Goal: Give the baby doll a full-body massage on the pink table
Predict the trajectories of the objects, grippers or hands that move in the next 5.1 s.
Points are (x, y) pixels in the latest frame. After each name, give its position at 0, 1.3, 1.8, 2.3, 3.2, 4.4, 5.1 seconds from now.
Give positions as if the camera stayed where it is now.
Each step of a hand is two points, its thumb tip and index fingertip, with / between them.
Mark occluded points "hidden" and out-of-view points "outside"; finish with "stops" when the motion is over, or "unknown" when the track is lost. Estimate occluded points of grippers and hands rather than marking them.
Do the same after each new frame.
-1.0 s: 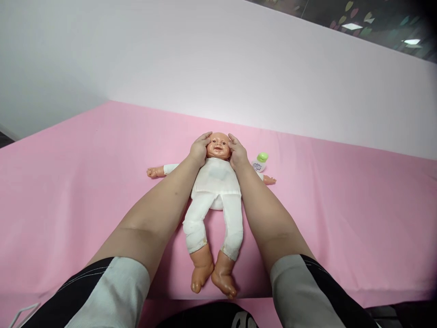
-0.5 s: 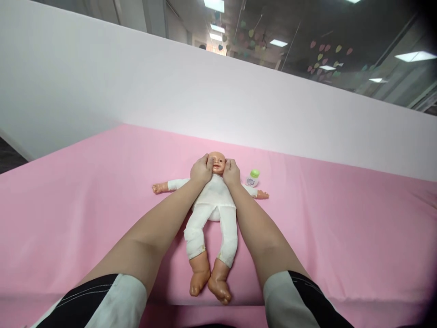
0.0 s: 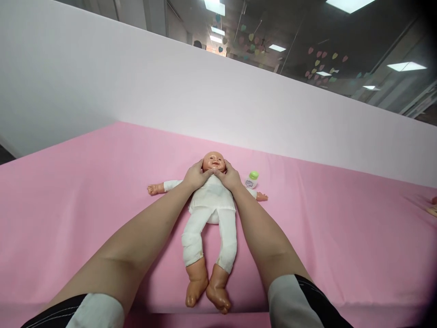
right hand: (213, 170)/(220, 160) (211, 169)/(220, 164) (216, 167)/(219, 164) (217, 165)/(218, 166) (221, 162)/(219, 168) (219, 163)/(218, 164) (215, 167)/(218, 162)

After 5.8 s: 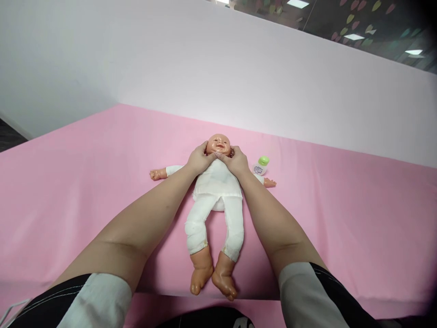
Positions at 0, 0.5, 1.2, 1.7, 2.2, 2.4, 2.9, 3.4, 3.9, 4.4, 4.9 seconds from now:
left hand: (220, 153)/(215, 145) (216, 149)/(212, 143) (221, 154)/(215, 148) (216, 151)/(214, 146) (211, 144)/(213, 146) (213, 144)/(213, 148) (213, 143)/(212, 137) (260, 149)/(257, 154) (252, 148)/(254, 154) (202, 144)/(219, 153) (194, 146)/(222, 149)
right hand: (216, 154)/(226, 149) (222, 151)/(224, 146) (215, 154)/(227, 152) (221, 153)/(225, 149) (226, 146)/(224, 151) (221, 150)/(224, 150) (259, 152)/(254, 155) (264, 162)/(259, 153) (261, 165)/(259, 154) (199, 181)/(197, 160) (183, 201)/(192, 167)

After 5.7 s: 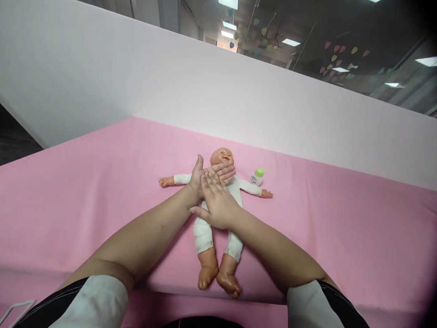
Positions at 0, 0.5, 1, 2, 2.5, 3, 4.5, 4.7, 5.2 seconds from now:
left hand: (200, 155)/(228, 160) (191, 150)/(220, 158) (204, 155)/(231, 161) (199, 150)/(226, 157) (204, 153)/(230, 160) (197, 150)/(224, 158) (216, 177)/(217, 177) (216, 176)/(217, 176) (233, 207)/(240, 192)
right hand: (187, 211)/(201, 177) (197, 201)/(209, 176) (197, 199)/(207, 171) (199, 198)/(212, 172) (193, 208)/(203, 173) (193, 205)/(206, 179) (225, 193)/(223, 178) (233, 185)/(232, 176) (235, 188)/(233, 177)

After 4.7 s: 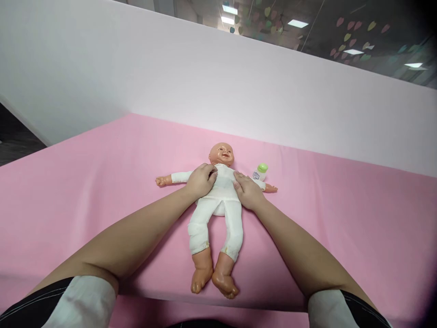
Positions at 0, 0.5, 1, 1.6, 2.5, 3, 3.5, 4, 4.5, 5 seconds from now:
left hand: (215, 173)/(217, 173) (233, 206)/(241, 189) (214, 176)/(216, 167) (215, 179)/(216, 169) (233, 205)/(240, 191) (215, 175)/(215, 167) (215, 177)/(216, 168) (216, 176)/(216, 167) (227, 191)/(233, 178) (213, 174)/(215, 170)
right hand: (234, 182)/(233, 172) (236, 185)/(233, 173) (233, 188)/(231, 177) (217, 211)/(213, 183) (237, 188)/(234, 173) (237, 188)/(232, 174) (215, 219)/(207, 192) (235, 185)/(232, 173) (237, 188)/(230, 173) (224, 201)/(214, 187)

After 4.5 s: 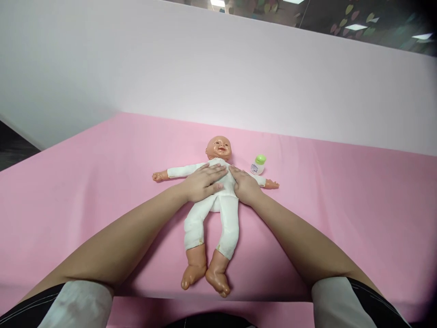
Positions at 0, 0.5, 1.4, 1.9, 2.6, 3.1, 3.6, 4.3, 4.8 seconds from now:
left hand: (224, 186)/(230, 172) (209, 169)/(211, 165) (189, 174)/(191, 166) (171, 172)/(165, 174) (167, 169)/(163, 159) (172, 169)/(170, 164) (172, 167)/(171, 163) (166, 166)/(164, 162) (166, 162)/(162, 164)
right hand: (235, 182)/(228, 167) (222, 197)/(210, 183) (233, 178)/(237, 168) (253, 186)/(253, 176) (268, 188)/(266, 180) (272, 180)/(270, 179) (267, 193)/(271, 180) (271, 182)/(273, 173) (268, 179)/(271, 180)

